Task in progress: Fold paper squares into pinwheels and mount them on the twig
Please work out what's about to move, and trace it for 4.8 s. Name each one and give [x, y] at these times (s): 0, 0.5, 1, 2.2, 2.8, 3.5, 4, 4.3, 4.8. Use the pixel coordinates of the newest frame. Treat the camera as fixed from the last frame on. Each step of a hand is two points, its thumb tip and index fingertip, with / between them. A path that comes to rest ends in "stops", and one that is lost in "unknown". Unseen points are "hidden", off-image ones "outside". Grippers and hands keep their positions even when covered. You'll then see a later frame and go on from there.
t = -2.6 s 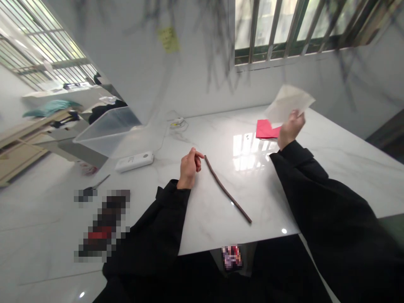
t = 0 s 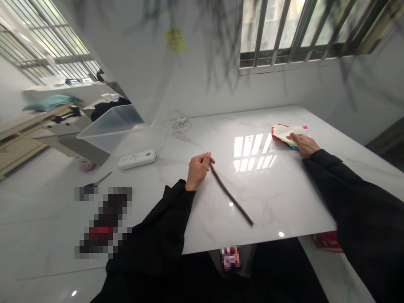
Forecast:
cream paper square: [290, 135] [288, 135] [288, 136] [229, 148] [224, 150] [220, 155] [221, 156] [225, 151] [226, 153]
left hand: [210, 151]/[214, 163] [216, 165]/[216, 162] [217, 165]/[217, 162] [206, 148]/[211, 143] [204, 149]/[202, 146] [212, 155]/[213, 150] [215, 160]/[214, 151] [199, 143]/[212, 145] [215, 153]/[218, 151]
right hand: [290, 135]/[287, 139] [286, 144]/[285, 141] [286, 144]/[286, 133] [243, 135]/[244, 136] [238, 147]/[242, 147] [238, 156]/[232, 154] [235, 150]/[240, 146] [234, 153]/[234, 150] [234, 154]/[234, 152]

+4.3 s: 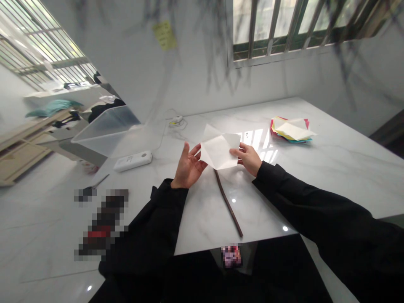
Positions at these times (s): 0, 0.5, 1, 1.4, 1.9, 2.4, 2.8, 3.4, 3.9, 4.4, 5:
cream paper square: [220, 149] [221, 151] [217, 153] [217, 154] [217, 158] [219, 161] [220, 162] [220, 160] [220, 162] [228, 149] [226, 152]
left hand: [192, 143]/[206, 143] [209, 152]/[212, 150] [207, 153]/[202, 154] [207, 153]/[202, 154] [212, 157]/[208, 152] [218, 162]/[215, 152] [219, 164]/[217, 153] [218, 159]/[218, 153] [219, 164]/[219, 156] [215, 163]/[207, 138] [220, 161]/[219, 161]
right hand: [229, 151]/[230, 148] [229, 153]/[230, 150] [232, 141]/[226, 151] [235, 139]/[228, 154] [222, 157]/[222, 160] [221, 161]/[219, 162] [221, 163]/[220, 163] [221, 160]/[220, 161] [221, 163]/[221, 163] [227, 150]/[227, 152] [224, 154]/[224, 155]

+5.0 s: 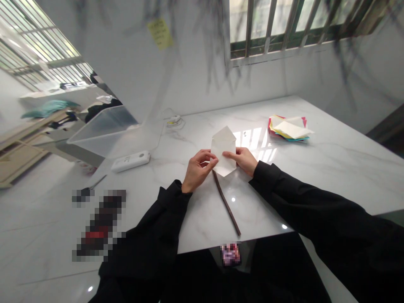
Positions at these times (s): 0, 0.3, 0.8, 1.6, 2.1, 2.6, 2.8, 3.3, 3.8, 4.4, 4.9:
cream paper square: [223, 151] [226, 148] [223, 150] [218, 152] [218, 155] [218, 163] [218, 163] [217, 163] stops
left hand: [218, 160]/[216, 160] [227, 181]/[228, 157] [221, 162]/[216, 162] [219, 158]/[216, 153] [218, 158]/[210, 147] [210, 154]/[210, 155] [213, 155]/[211, 157] [219, 161]/[215, 156] [215, 160]/[212, 157] stops
right hand: [222, 153]/[222, 154] [225, 149]/[224, 151] [221, 155]/[222, 156] [218, 160]/[220, 161] [219, 162]/[218, 163] [220, 166]/[220, 168] [219, 167]/[219, 168] [218, 165]/[219, 167] [217, 166]/[223, 170] [217, 164]/[219, 167] [217, 164]/[218, 167]

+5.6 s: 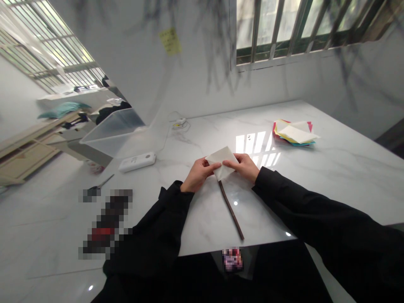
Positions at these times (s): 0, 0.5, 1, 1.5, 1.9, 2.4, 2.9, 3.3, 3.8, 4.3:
small metal pin: [249, 139] [249, 139] [248, 140] [249, 139] [250, 137] [244, 144] [231, 148] [227, 150] [220, 161] [221, 160]
right hand: [222, 162]/[221, 162] [221, 161]/[220, 159] [250, 140]/[253, 138] [250, 138]/[252, 138] [250, 136]/[251, 137] [242, 141]/[244, 140] [231, 149]/[232, 149] [228, 151]/[228, 152] [224, 161]/[223, 163] [224, 161]/[223, 163]

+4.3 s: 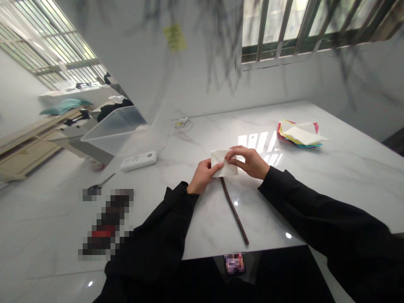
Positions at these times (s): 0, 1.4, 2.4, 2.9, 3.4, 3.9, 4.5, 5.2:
brown twig: [232, 206] [232, 206] [232, 206] [232, 206] [232, 206] [230, 201] [201, 197] [203, 195]
cream paper square: [224, 163] [224, 161] [226, 159] [225, 160] [227, 158] [236, 153] [238, 153] [236, 158]
left hand: [226, 164]/[224, 164] [226, 162]/[226, 160] [226, 159]/[225, 157] [227, 160]/[224, 157] [212, 150]/[220, 156] [220, 163]/[220, 160] [225, 162]/[224, 154] [228, 170]/[229, 155]
right hand: [228, 162]/[227, 163] [226, 162]/[226, 161] [225, 160]/[228, 151] [224, 161]/[225, 154] [228, 160]/[226, 155] [238, 154]/[235, 153] [239, 153]/[234, 151] [235, 157]/[236, 156]

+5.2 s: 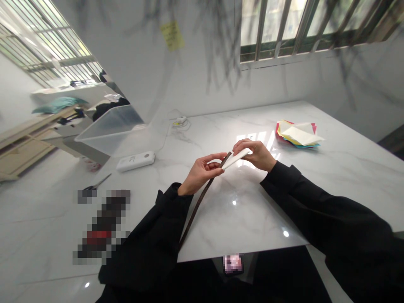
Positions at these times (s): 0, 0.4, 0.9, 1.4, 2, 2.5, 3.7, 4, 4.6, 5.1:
brown twig: [201, 196] [203, 195] [204, 204] [208, 199] [211, 184] [212, 184] [209, 180] stops
cream paper square: [235, 158] [235, 159] [232, 155] [232, 153] [237, 148] [236, 146] [226, 138] [225, 138] [224, 138] [227, 142]
left hand: [226, 171]/[228, 156] [228, 173]/[230, 158] [230, 174]/[229, 155] [229, 169]/[227, 154] [226, 167]/[226, 169] [225, 167]/[226, 166] [220, 160]/[219, 158] stops
right hand: [234, 158]/[235, 156] [234, 158]/[235, 156] [233, 157]/[230, 150] [234, 154]/[233, 147] [240, 149]/[241, 142] [239, 147]/[240, 141] [247, 147]/[243, 141] [247, 150]/[244, 134] [244, 152]/[240, 143] [246, 153]/[242, 158]

